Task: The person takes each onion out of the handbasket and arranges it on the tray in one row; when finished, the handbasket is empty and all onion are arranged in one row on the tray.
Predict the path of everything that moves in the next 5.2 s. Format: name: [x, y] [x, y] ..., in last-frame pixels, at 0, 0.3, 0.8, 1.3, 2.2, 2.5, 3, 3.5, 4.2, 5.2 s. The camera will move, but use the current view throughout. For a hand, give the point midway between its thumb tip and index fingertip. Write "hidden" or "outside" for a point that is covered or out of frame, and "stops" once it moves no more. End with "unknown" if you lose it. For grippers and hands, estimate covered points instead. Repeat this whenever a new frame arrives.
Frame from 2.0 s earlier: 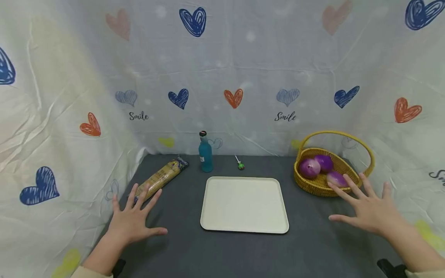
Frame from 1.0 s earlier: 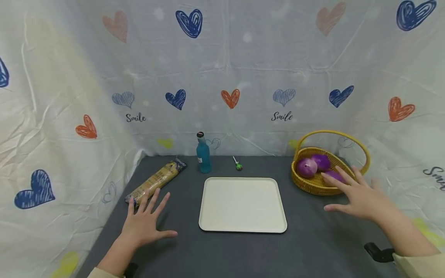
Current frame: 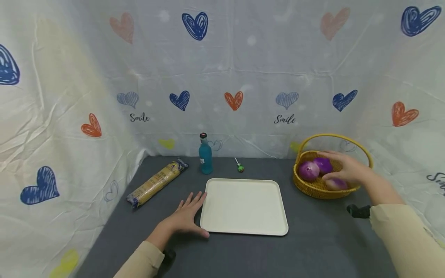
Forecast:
dark purple onion: [323, 167] [323, 167] [323, 167] [323, 165] [322, 165] [325, 159] [320, 160] [315, 162] [301, 167] [261, 186]
right hand: [319, 166] [319, 161] [318, 160] [318, 163] [317, 165] [317, 160] [313, 160] [309, 163] [296, 170] [254, 189]

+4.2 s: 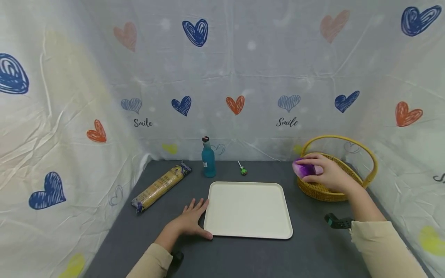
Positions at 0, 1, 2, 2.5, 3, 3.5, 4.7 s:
dark purple onion: [304, 169] [263, 188] [231, 197] [226, 202] [222, 204] stops
right hand: [299, 172] [257, 192] [224, 200] [219, 203] [218, 204] [221, 205] [248, 191]

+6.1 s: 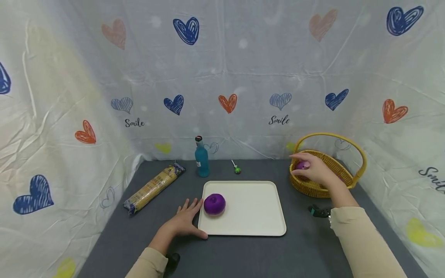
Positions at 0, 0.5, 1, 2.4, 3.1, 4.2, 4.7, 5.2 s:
light purple mottled onion: [305, 168] [305, 168] [305, 168] [308, 167] [309, 166] [283, 179] [269, 186] [252, 191]
right hand: [290, 165] [300, 159] [303, 159] [304, 165] [305, 166] [280, 180] [266, 190] [248, 196]

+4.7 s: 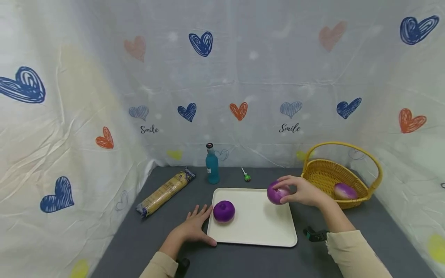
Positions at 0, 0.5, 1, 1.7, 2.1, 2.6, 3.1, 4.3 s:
light purple mottled onion: [278, 193] [261, 198] [253, 204] [250, 211] stops
right hand: [276, 196] [257, 202] [250, 208] [246, 214] [244, 212] [248, 210] [261, 197] [306, 178]

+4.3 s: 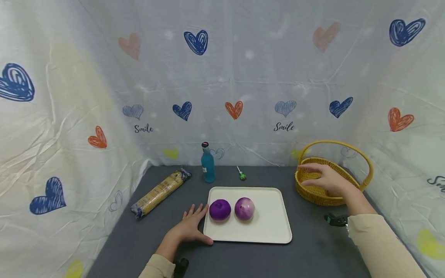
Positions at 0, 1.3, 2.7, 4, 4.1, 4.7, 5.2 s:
purple and white onion: [339, 188] [339, 188] [325, 179] [289, 187] [286, 188] [274, 196] [270, 205]
right hand: [300, 175] [326, 180] [316, 177] [282, 189] [279, 189] [267, 198] [262, 206]

